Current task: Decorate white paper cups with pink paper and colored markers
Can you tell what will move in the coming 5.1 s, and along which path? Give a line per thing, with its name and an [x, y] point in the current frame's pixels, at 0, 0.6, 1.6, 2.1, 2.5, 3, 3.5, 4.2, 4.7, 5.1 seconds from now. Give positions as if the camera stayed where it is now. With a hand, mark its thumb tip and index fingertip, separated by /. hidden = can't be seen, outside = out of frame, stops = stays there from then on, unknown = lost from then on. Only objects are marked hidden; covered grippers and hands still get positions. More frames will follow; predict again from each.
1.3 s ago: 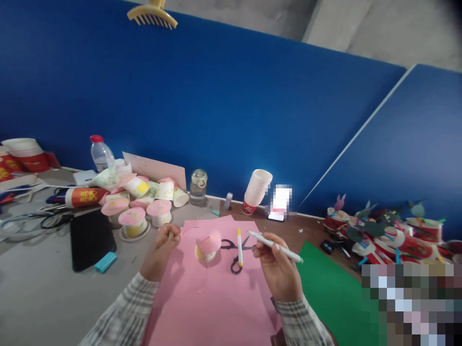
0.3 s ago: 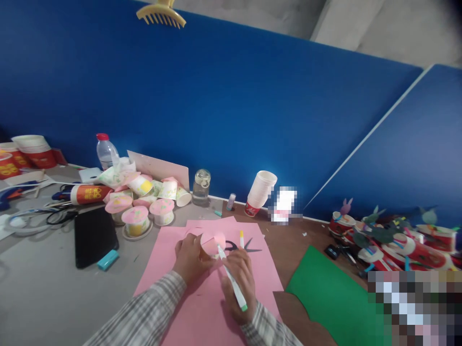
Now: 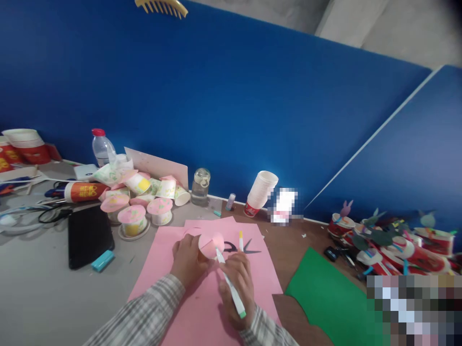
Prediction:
white marker with green end: [230, 284] [228, 279] stops

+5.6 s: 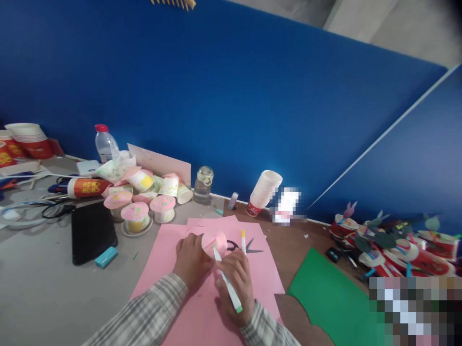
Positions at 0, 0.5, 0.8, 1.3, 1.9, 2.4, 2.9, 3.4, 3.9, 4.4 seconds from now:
white marker with green end: [227, 280] [229, 279] [231, 280] [232, 283] stops

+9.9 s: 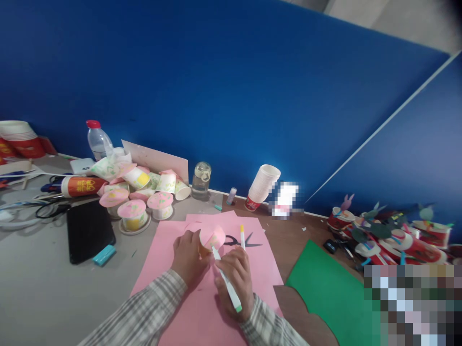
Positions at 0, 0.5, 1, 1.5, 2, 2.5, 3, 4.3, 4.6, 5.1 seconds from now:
paper cup craft with pink paper top: [212, 240] [212, 240] [211, 239] [212, 240] [212, 240] [211, 240] [211, 240] [213, 242] [217, 247] [215, 250]
white marker with green end: [227, 279] [225, 279] [229, 278] [226, 278] [225, 277] [232, 277] [230, 277] [245, 261] [246, 254] [243, 257]
left hand: [207, 253]/[203, 232] [206, 253]/[203, 233] [209, 254]/[202, 232] [207, 253]/[203, 232] [207, 252]/[203, 232] [211, 254]/[202, 231] [209, 253]/[203, 232] [207, 255]/[208, 237] [206, 262]/[213, 247] [205, 260]/[212, 233]
right hand: [218, 276]/[213, 265] [217, 275]/[212, 265] [221, 274]/[216, 264] [217, 274]/[213, 263] [216, 275]/[212, 264] [226, 273]/[221, 261] [223, 275]/[217, 261] [238, 257]/[237, 241] [237, 253]/[241, 234] [233, 257]/[236, 239]

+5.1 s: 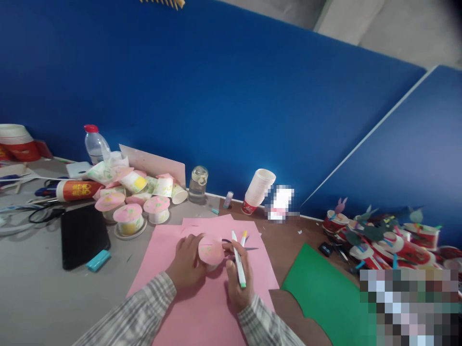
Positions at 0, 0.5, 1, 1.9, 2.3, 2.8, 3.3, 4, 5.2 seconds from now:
white marker with green end: [238, 259] [237, 273] [235, 288] [232, 288] [232, 290] [232, 293] [233, 288] [229, 296] [230, 294]
left hand: [200, 263]/[208, 236] [213, 266]/[211, 242] [210, 265]/[209, 240] [209, 264]/[209, 241] stops
right hand: [229, 259]/[232, 242] [232, 273]/[225, 258] [227, 283]/[221, 276] [223, 280]/[217, 276] [223, 281]/[218, 279] [223, 283]/[218, 281] [225, 280]/[218, 275] [219, 288]/[213, 283] [219, 286]/[214, 281]

